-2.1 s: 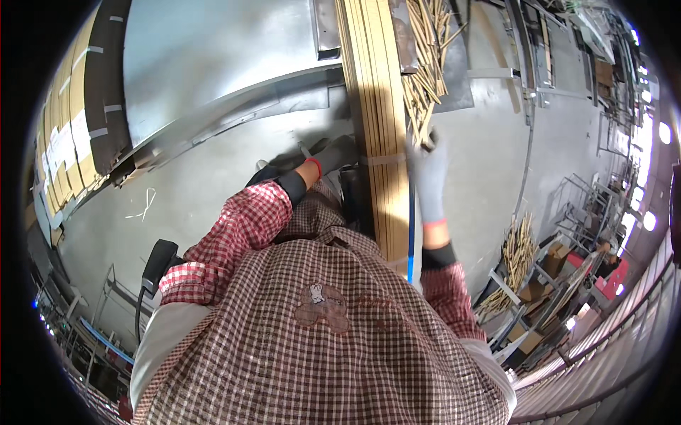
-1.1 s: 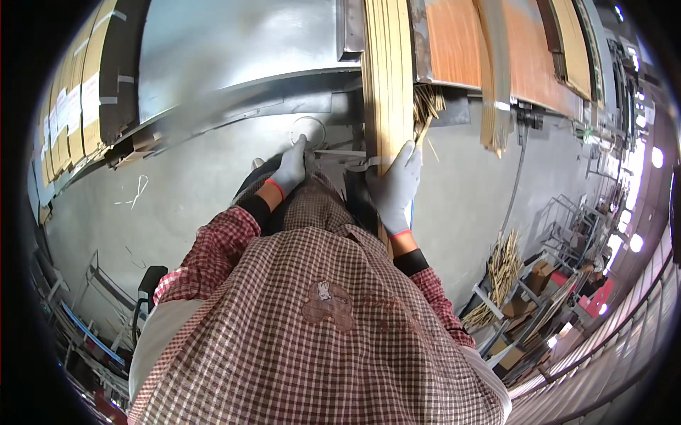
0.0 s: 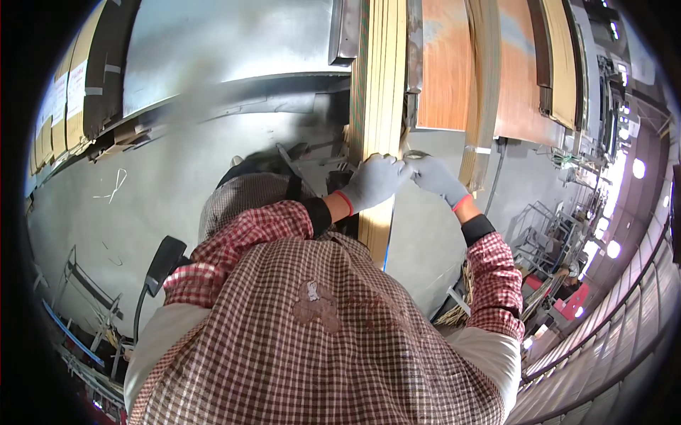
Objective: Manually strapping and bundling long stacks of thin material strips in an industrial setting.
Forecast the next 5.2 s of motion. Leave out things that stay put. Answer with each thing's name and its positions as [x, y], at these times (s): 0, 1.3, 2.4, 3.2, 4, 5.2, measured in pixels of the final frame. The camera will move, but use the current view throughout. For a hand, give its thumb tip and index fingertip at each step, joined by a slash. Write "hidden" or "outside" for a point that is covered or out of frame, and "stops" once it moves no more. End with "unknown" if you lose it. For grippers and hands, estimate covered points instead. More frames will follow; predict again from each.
bundle of long tan strips: [380, 112] [372, 203] [365, 205] [366, 246] [356, 236] [370, 213]
thin roll of white tape: [416, 157] [401, 149] [397, 212] [390, 270] hidden [397, 200]
left hand: [398, 174]/[401, 168] [382, 178]/[372, 153] [371, 196]/[358, 172] [358, 272]/[363, 252] [356, 245]/[347, 227] [378, 186]/[360, 155]
right hand: [408, 173]/[406, 164] [392, 168]/[389, 164] [379, 198]/[379, 199] [379, 273]/[376, 265] [365, 246]/[370, 242] [373, 201]/[379, 184]

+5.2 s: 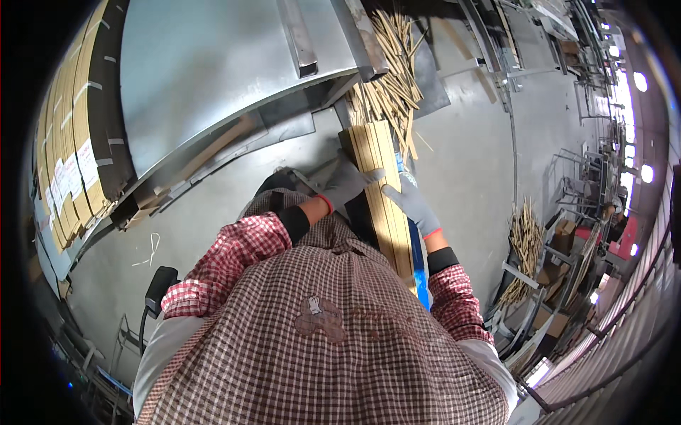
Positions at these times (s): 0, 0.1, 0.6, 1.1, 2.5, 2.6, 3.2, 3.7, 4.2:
bundle of long tan strips: [386, 202] [384, 199] [377, 175] [377, 175] [370, 185] [369, 183] [372, 192] [379, 190] [377, 193]
thin roll of white tape: [408, 181] [406, 181] [412, 163] [418, 145] [331, 180] [329, 177] [341, 147] [325, 150] [340, 161]
left hand: [383, 173]/[359, 150] [383, 172]/[357, 150] [368, 202]/[347, 141] [323, 177]/[324, 164] [326, 180]/[321, 171] [325, 179]/[321, 171] [349, 158]/[356, 164] [319, 160]/[322, 159] [341, 168]/[345, 170]
right hand: [384, 188]/[386, 172] [382, 187]/[383, 171] [395, 197]/[371, 177] [415, 148]/[408, 144] [344, 170]/[381, 134] [343, 171]/[381, 134] [364, 161]/[388, 150] [348, 171]/[387, 145] [355, 177]/[393, 148]

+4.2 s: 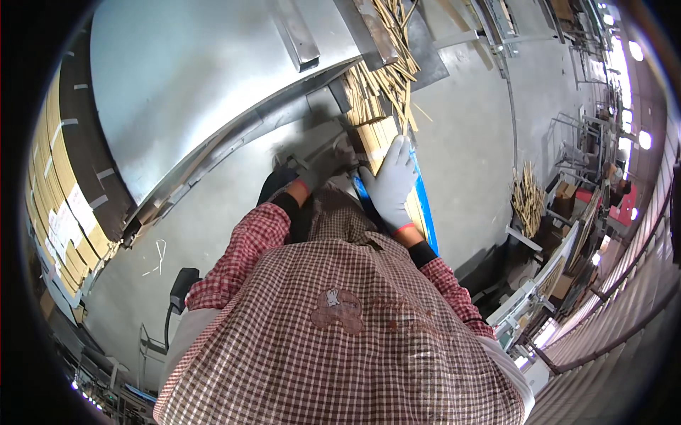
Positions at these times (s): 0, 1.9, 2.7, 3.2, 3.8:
bundle of long tan strips: [392, 186] [390, 188] [408, 232] [382, 318] [296, 293]
thin roll of white tape: [343, 148] [427, 66] [180, 47] stops
left hand: [346, 157]/[350, 158] [400, 156]/[393, 154] [396, 236]/[420, 239] [340, 358]/[346, 344] [279, 362]/[266, 341]
right hand: [367, 171]/[403, 139] [411, 70]/[409, 67] [415, 297]/[398, 284] [423, 352]/[431, 339] [294, 315]/[284, 304]

